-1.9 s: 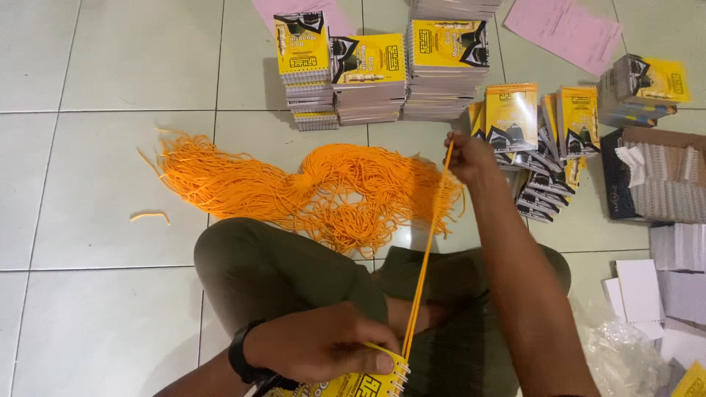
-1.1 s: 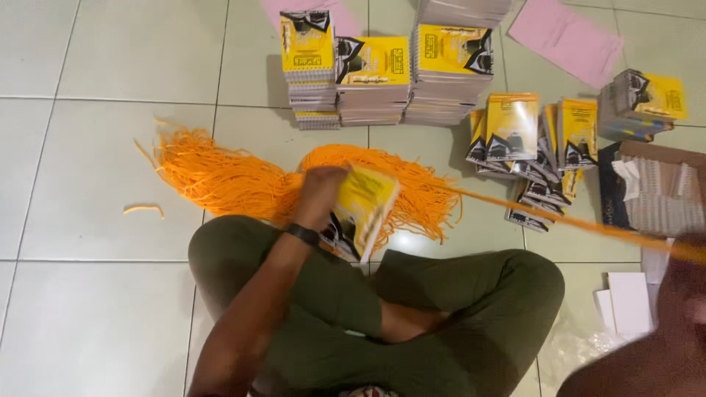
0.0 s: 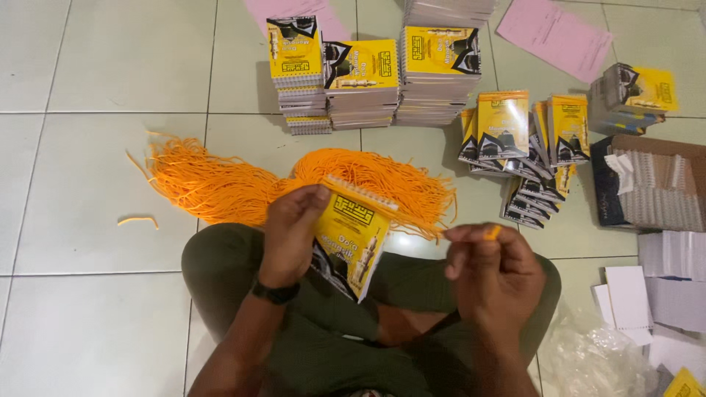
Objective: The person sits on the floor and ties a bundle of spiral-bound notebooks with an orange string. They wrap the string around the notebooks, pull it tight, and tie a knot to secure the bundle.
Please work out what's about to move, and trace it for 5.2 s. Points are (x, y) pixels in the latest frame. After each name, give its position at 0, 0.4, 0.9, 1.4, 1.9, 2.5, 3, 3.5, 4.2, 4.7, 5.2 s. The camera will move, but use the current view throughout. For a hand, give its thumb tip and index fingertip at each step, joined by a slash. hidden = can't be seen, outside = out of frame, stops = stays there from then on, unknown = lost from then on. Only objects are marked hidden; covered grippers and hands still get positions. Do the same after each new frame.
yellow spiral notebook: (349, 237) (373, 244) (414, 280) (406, 275) (413, 267) (406, 267) (397, 280) (385, 267) (393, 283) (401, 300) (395, 304)
orange string: (399, 219) (403, 218) (421, 258) (410, 243) (420, 232) (406, 239) (405, 235) (400, 215) (409, 236) (414, 255) (427, 270)
left hand: (327, 190)/(331, 190) (330, 204)/(336, 198) (392, 228)/(392, 231) (417, 267)/(409, 239) (405, 234)/(404, 224) (399, 241)/(399, 228) (395, 235)/(394, 230) (373, 225)/(384, 215) (387, 246)/(398, 233) (403, 252)/(395, 263) (414, 258)/(400, 264)
right hand: (491, 235)/(471, 238) (484, 224)/(473, 226) (419, 236)/(419, 227) (428, 225)/(420, 221) (434, 230)/(432, 223) (421, 248)/(418, 236) (422, 239)/(413, 230) (387, 230)/(401, 223) (414, 244)/(416, 238) (421, 259)/(417, 246) (416, 274)/(422, 262)

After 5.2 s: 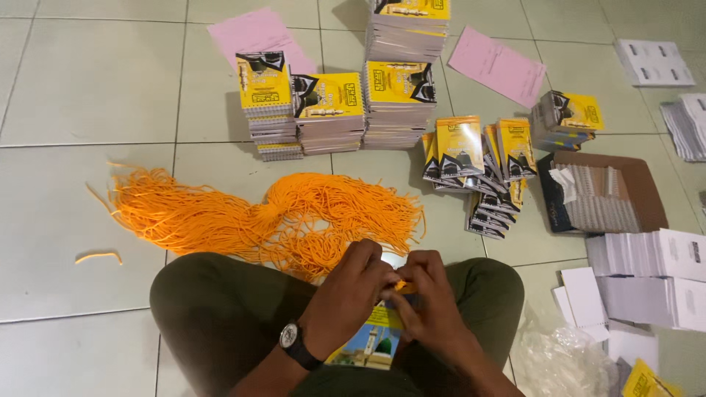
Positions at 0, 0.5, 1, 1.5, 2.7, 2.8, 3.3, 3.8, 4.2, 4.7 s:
yellow spiral notebook: (373, 322) (377, 292) (388, 306) (407, 306) (471, 135) stops
orange string: (400, 286) (390, 247) (404, 265) (401, 266) (465, 109) stops
orange string: hidden hidden hidden hidden hidden (343, 242) (359, 235) (390, 255) (467, 238) (443, 243)
left hand: (388, 274)/(374, 281) (376, 243)/(377, 242) (398, 257)/(393, 260) (404, 269)/(409, 253) (335, 254)/(329, 251) (341, 241)/(344, 239) (322, 186)/(332, 187) (394, 252)/(400, 254) (291, 227)/(288, 233) (369, 248)/(379, 236)
right hand: (390, 291)/(396, 279) (406, 272)/(413, 238) (416, 264)/(410, 255) (424, 261)/(417, 259) (373, 222)/(366, 221) (339, 254)/(340, 241) (397, 261)/(391, 251) (388, 262)/(389, 276) (533, 247)/(529, 252) (379, 254)/(376, 231)

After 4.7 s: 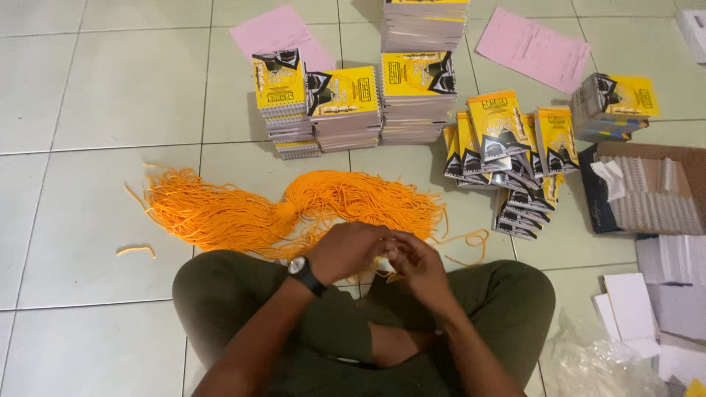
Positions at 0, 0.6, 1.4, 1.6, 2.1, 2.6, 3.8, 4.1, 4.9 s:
yellow spiral notebook: (342, 92) (341, 99) (385, 236) (387, 239) (382, 237) (384, 239) (394, 244) (394, 246) (364, 262)
orange string: (458, 243) (464, 238) (426, 199) (421, 193) (419, 199) (417, 205) (407, 209) (404, 212) (407, 231)
left hand: (379, 247)/(390, 235) (336, 121)/(346, 104) (360, 226)/(360, 219) (365, 229)/(364, 219) (363, 227)/(364, 218) (367, 224)/(365, 217) (368, 232)/(368, 221) (368, 234)/(370, 222) (347, 210)/(355, 205)
right hand: (391, 253)/(388, 229) (420, 228)/(417, 227) (443, 202)/(444, 196) (439, 195)/(440, 190) (434, 203)/(435, 200) (426, 208)/(425, 208) (404, 209)/(416, 189) (402, 212)/(415, 181) (383, 235)/(380, 214)

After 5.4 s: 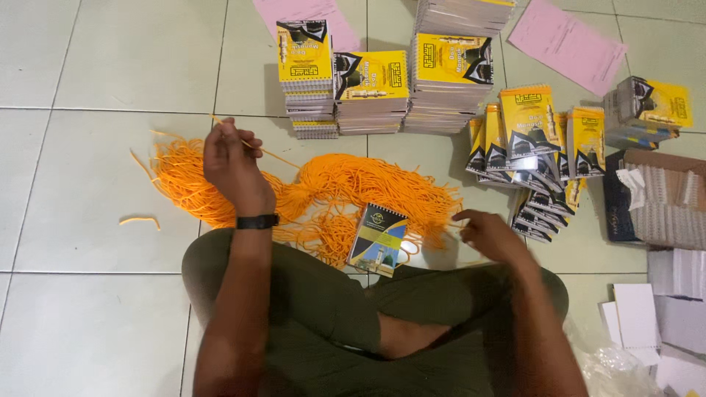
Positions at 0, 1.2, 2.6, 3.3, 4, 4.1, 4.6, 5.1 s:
orange string: (303, 171) (404, 226) (389, 222) (410, 221) stops
left hand: (226, 124)/(230, 119) (399, 215)/(404, 214) (374, 185)/(378, 185) (407, 216)/(410, 221) (409, 219)/(408, 229) (408, 221)/(406, 230) (407, 218)/(413, 213) (405, 217)/(410, 210)
right hand: (467, 236)/(455, 224) (410, 218)/(410, 220) (401, 246)/(412, 249) (413, 216)/(412, 212) (414, 217)/(411, 218) (411, 217)/(406, 220) (416, 214)/(415, 215) (410, 217)/(409, 217)

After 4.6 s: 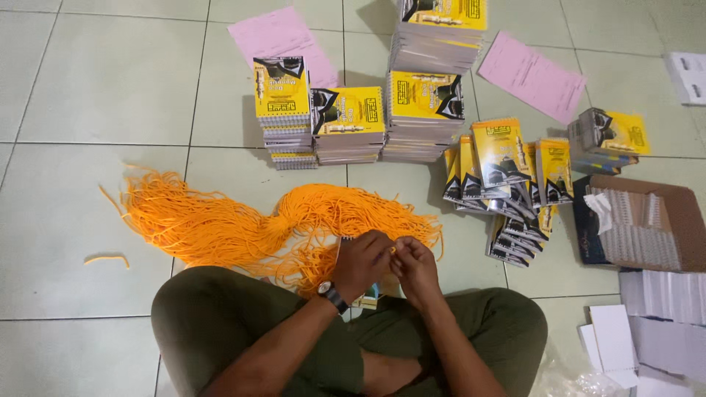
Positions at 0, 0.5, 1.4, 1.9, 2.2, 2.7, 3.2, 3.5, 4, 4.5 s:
yellow spiral notebook: (360, 276) (360, 276) (360, 276) (360, 276) (360, 276) (360, 276) (360, 276) (360, 276) (358, 273) (380, 267)
orange string: (393, 250) (389, 247) (389, 246) (388, 249) (386, 253) (394, 255) (392, 257) (387, 259) (436, 247) (571, 212)
left hand: (387, 248)/(392, 243) (385, 247)/(389, 239) (386, 245)/(383, 246) (387, 251)/(380, 244) (385, 249)/(380, 243) (384, 256)/(389, 249) (388, 261)/(388, 258) (389, 265)/(386, 259) (366, 262)/(340, 236) (377, 262)/(367, 231)
right hand: (396, 243)/(394, 245) (390, 247)/(389, 246) (392, 252)/(392, 251) (389, 250)/(388, 249) (388, 252)/(387, 252) (393, 251)/(390, 253) (398, 247)/(392, 257) (395, 249)/(389, 256) (468, 230)/(466, 242) outside

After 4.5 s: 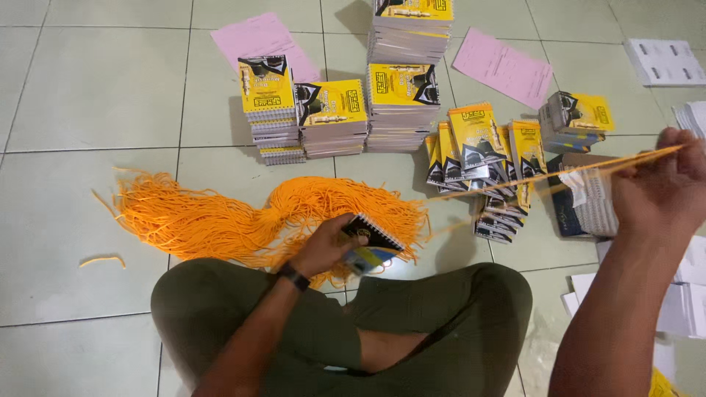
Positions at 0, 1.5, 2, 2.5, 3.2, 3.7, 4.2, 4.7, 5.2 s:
yellow spiral notebook: (370, 244) (369, 310) (346, 329) (378, 331) (407, 323) (397, 308) (377, 313) (374, 323) (380, 322)
orange string: (541, 179) (431, 296) (365, 295) (379, 289) (397, 298) (389, 279) (380, 280) (382, 293) (385, 288)
left hand: (366, 239)/(355, 214) (339, 268)/(353, 267) (337, 272)/(347, 287) (341, 283)/(342, 291) (369, 288)/(397, 293) (376, 284)/(367, 304) (369, 277)/(378, 265) (369, 288)/(373, 290) (373, 297)/(379, 292)
right hand: (681, 138)/(690, 140) (496, 243)/(508, 247) (367, 307)/(363, 302) (415, 292)/(401, 288) (392, 306)/(395, 304) (388, 289)/(387, 285) (392, 286)/(388, 277) (396, 293)/(394, 290) (401, 283)/(399, 278)

